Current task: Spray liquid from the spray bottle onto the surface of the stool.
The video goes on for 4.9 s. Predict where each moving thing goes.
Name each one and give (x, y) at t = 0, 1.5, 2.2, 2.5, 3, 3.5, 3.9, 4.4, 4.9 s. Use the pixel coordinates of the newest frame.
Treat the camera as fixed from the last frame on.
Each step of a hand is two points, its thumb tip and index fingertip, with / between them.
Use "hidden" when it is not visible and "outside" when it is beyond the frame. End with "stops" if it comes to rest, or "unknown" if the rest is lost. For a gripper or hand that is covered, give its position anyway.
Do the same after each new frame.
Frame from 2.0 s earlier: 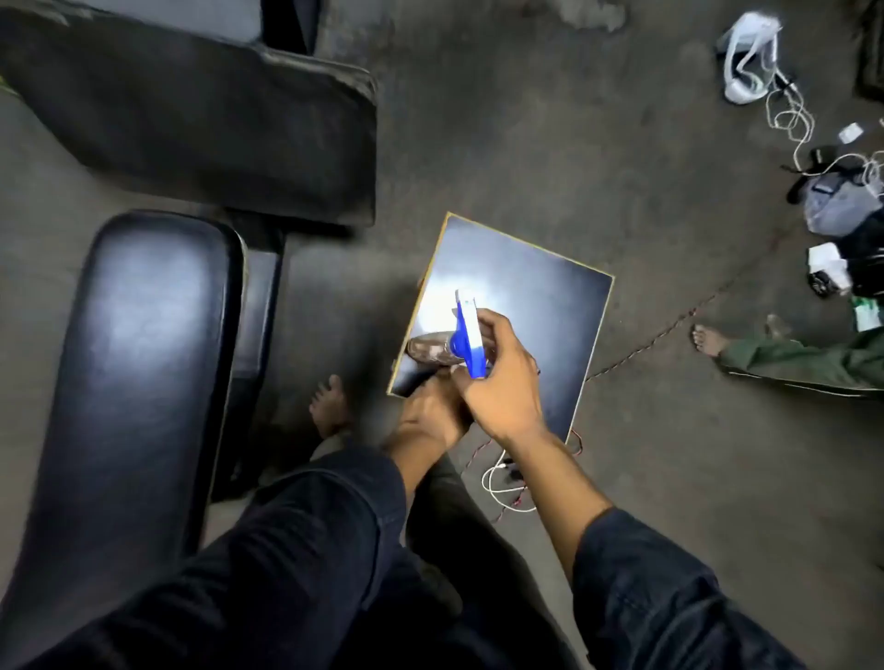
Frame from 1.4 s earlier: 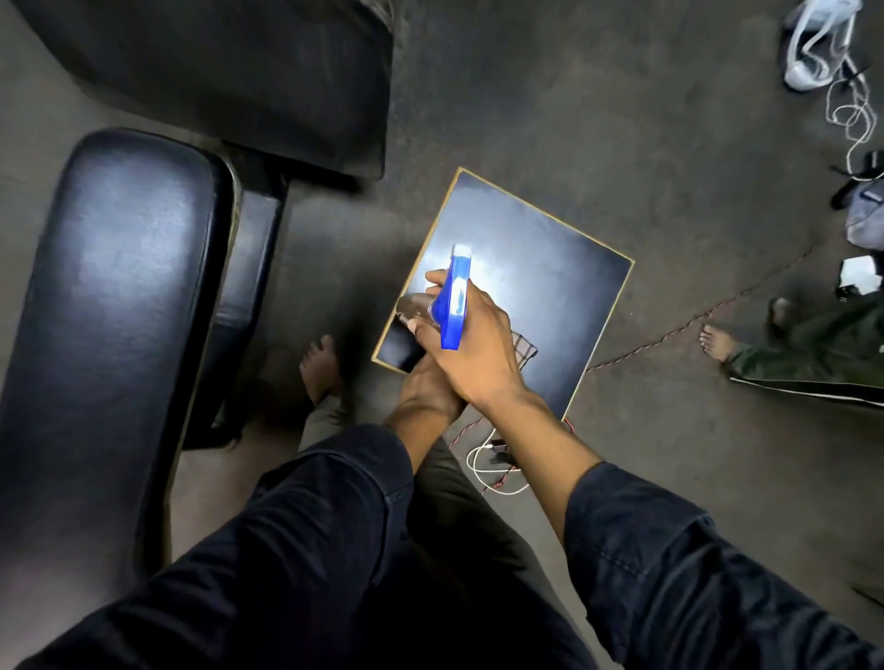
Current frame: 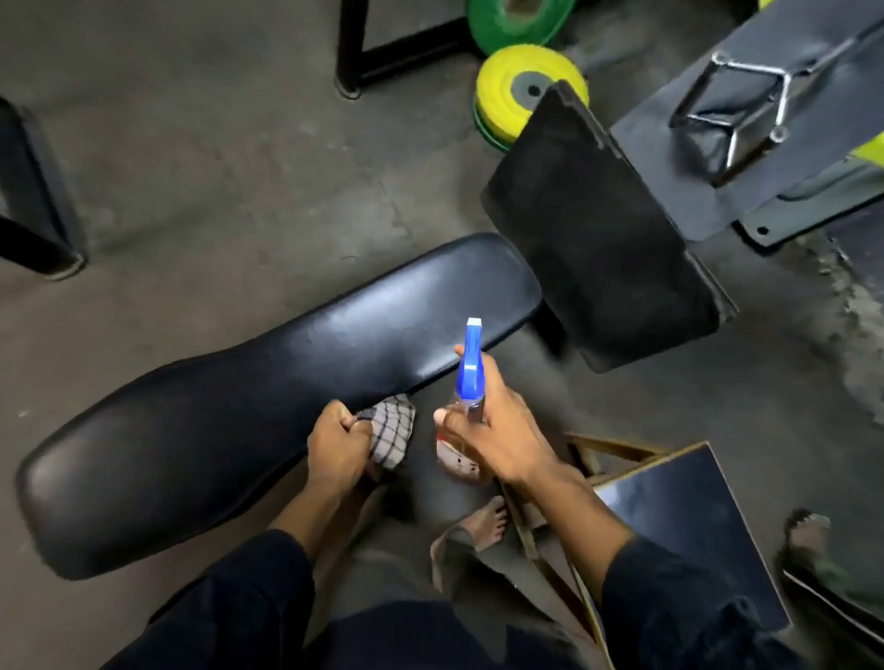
clear spray bottle with blue trigger head: (467, 407) (428, 404) (446, 390) (421, 396) (394, 428) (368, 445) (335, 437) (292, 360) (308, 352)
checkered cloth: (388, 428) (309, 390) (310, 386) (308, 388) (304, 390) (280, 414) (260, 429) (268, 424) (278, 423)
left hand: (359, 431)/(346, 438) (349, 361)/(329, 333) (350, 362)/(330, 336) (349, 363)/(329, 335) (348, 358)/(333, 332) (279, 400)/(261, 384) (259, 414)/(246, 414) (273, 418)/(260, 423) (285, 419)/(278, 416)
right hand: (443, 415)/(457, 360) (396, 355)/(414, 367) (419, 340)/(435, 354) (388, 352)/(408, 360) (350, 397)/(367, 402) (315, 424)/(335, 423) (266, 425)/(280, 417) (216, 375)/(238, 342) (256, 387)/(273, 368)

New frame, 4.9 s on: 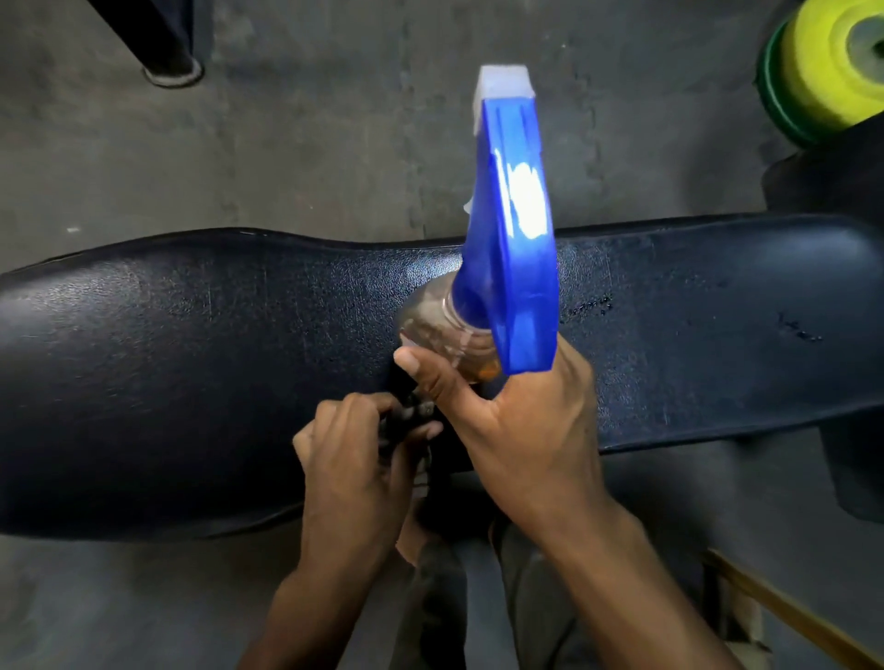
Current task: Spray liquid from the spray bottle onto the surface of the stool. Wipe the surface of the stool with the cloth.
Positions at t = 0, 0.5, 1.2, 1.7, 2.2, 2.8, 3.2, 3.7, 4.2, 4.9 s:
clear spray bottle with blue trigger head: (470, 307) (440, 308) (357, 337) stops
checkered cloth: (403, 431) (449, 451) (759, 433) (828, 326) (872, 277) outside (822, 309) (826, 247) (876, 280) (742, 258)
left hand: (420, 431)/(405, 414) (456, 462)/(443, 433) (775, 385)/(742, 388) (766, 276)/(759, 238) (764, 274)/(758, 238) (744, 276)/(752, 239) (739, 273)/(755, 239) (736, 270)/(751, 244) (663, 303)/(660, 263) (589, 331)/(578, 277)
right hand: (412, 353)/(452, 321) (434, 393)/(499, 304) (750, 419)/(773, 391) (827, 347)/(846, 309) (835, 269)/(866, 234) (838, 312)/outside (769, 333)/(809, 281) (781, 247)/(813, 208) (828, 263)/(862, 233) (694, 254)/(718, 214)

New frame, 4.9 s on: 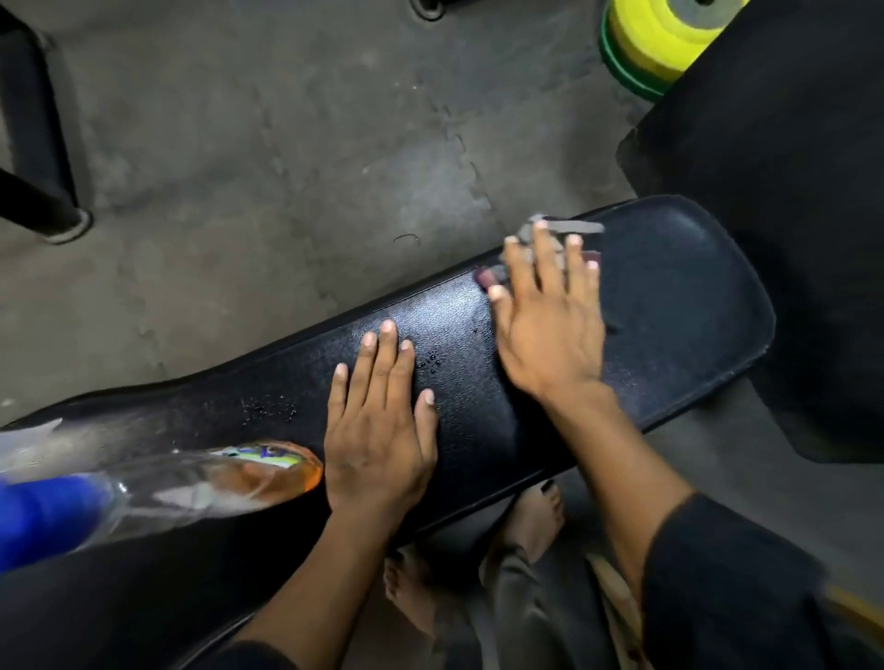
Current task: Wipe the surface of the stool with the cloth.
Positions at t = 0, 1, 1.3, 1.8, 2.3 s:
checkered cloth: (546, 276) (549, 378) (489, 323) (536, 337) (453, 442)
left hand: (421, 393)/(398, 343) (409, 396)/(401, 343) (408, 400)/(402, 346) (418, 521)/(432, 460) (256, 600)/(294, 564)
right hand: (497, 288)/(514, 239) (515, 415)/(521, 355) (445, 343)/(457, 293) (490, 353)/(509, 306) (425, 497)/(421, 426)

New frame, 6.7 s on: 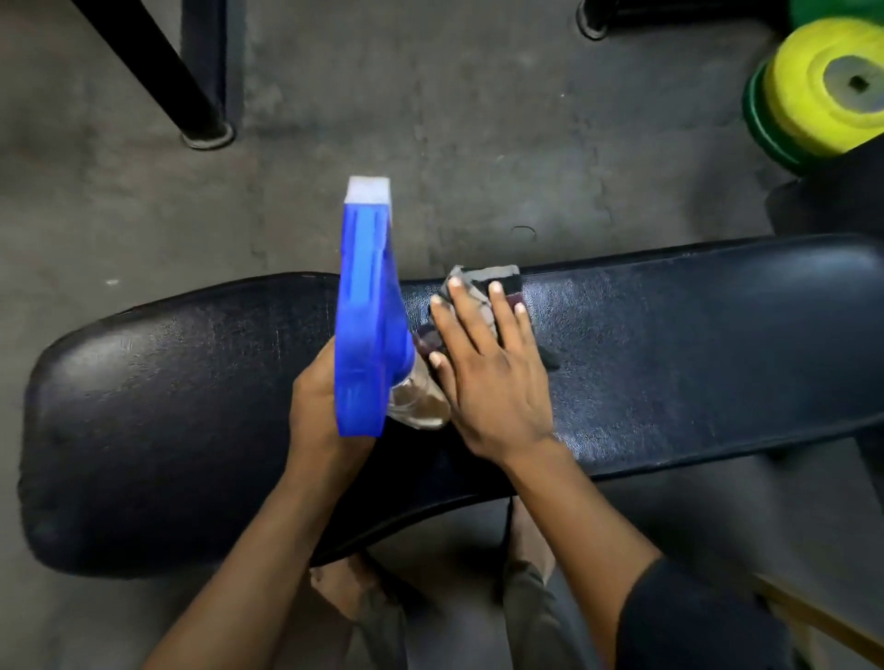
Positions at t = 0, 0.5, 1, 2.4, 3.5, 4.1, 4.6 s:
clear spray bottle with blue trigger head: (398, 370) (427, 366) (430, 374) (345, 583) (267, 598) (249, 592) (350, 567)
checkered cloth: (479, 325) (509, 342) (542, 362) (498, 387) stops
left hand: (391, 361)/(402, 356) (362, 377)/(383, 354) (357, 391)/(367, 359) (254, 438)/(259, 385) (144, 449)/(103, 395) (126, 470)/(100, 407) (251, 456)/(249, 390)

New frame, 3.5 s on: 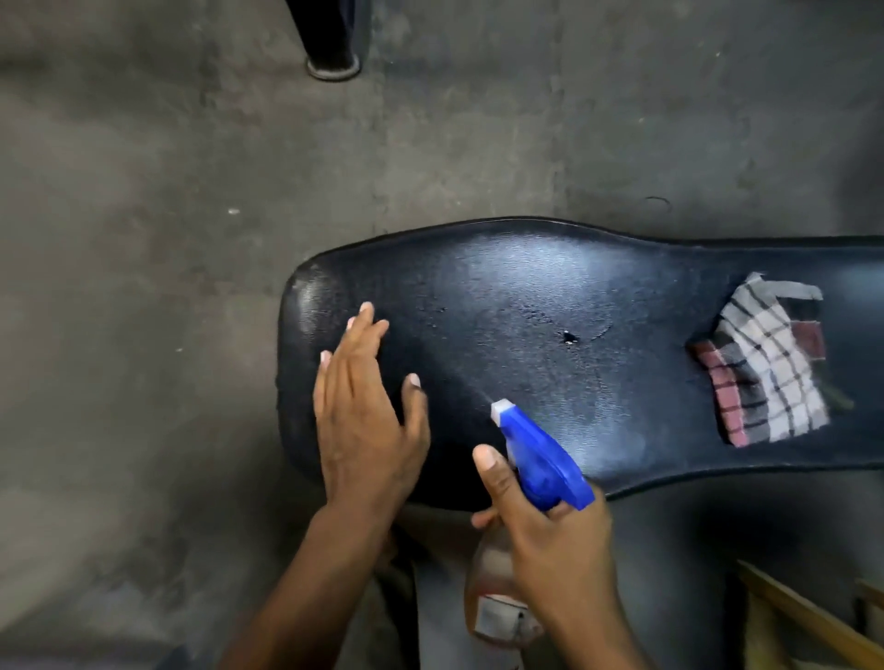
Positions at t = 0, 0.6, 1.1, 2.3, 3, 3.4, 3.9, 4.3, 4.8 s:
clear spray bottle with blue trigger head: (519, 539) (504, 526) (576, 512) outside outside stops
checkered cloth: (764, 362) (764, 362) (764, 362) (767, 336) (770, 366) (762, 339) (686, 303) (714, 342) (544, 408)
left hand: (408, 381)/(378, 322) (407, 399)/(383, 334) (551, 401)/(551, 334) (848, 428)/(875, 376) (766, 376)/(787, 328) (714, 367)/(709, 322) (639, 329)/(648, 274) (465, 304)/(450, 253) (457, 304)/(449, 257)
right hand: (493, 451)/(502, 423) (438, 459)/(446, 442) (627, 436)/(641, 424) outside outside (761, 368)/(776, 321) (658, 337)/(673, 283) (695, 358)/(721, 312) (515, 459)/(540, 395)

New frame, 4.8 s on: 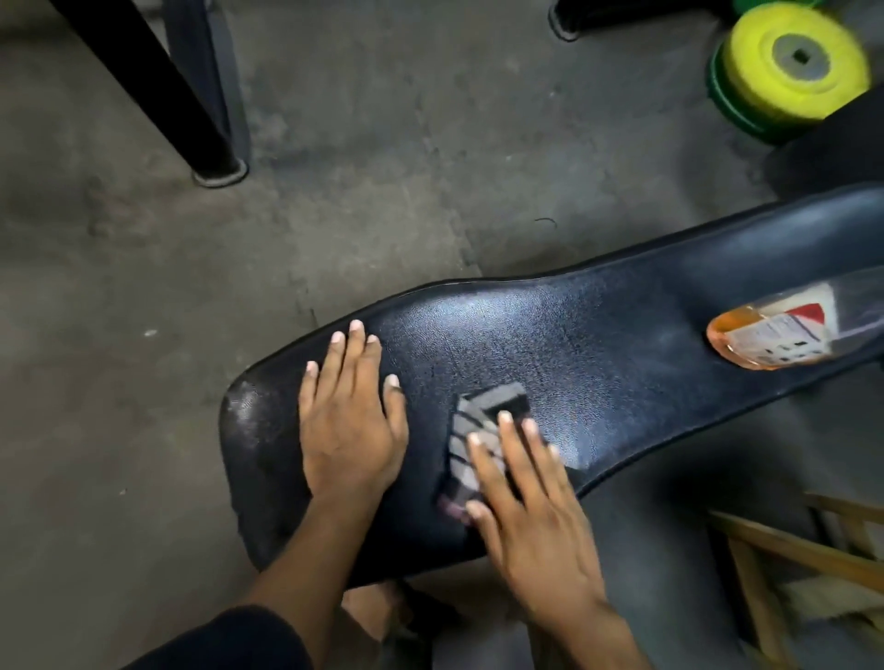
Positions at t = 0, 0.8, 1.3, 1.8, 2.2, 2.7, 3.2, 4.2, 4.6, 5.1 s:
checkered cloth: (490, 445) (518, 433) (380, 458) (367, 345) (433, 403) (381, 477) (293, 468) (333, 491) (268, 507) (311, 419)
left hand: (386, 379)/(368, 339) (319, 414)/(314, 370) (304, 415)/(309, 371) (301, 416)/(308, 374) (302, 408)/(309, 371) (304, 405)/(312, 373) (252, 449)/(239, 398) (235, 467)/(223, 410) (236, 469)/(221, 412) (242, 479)/(223, 419)
right hand: (477, 501)/(482, 436) (503, 463)/(513, 404) (382, 512)/(378, 443) (352, 379)/(367, 321) (420, 440)/(433, 383) (381, 523)/(390, 455) (308, 495)/(324, 429) (354, 512)/(373, 444) (294, 542)/(307, 468) (316, 430)/(339, 368)

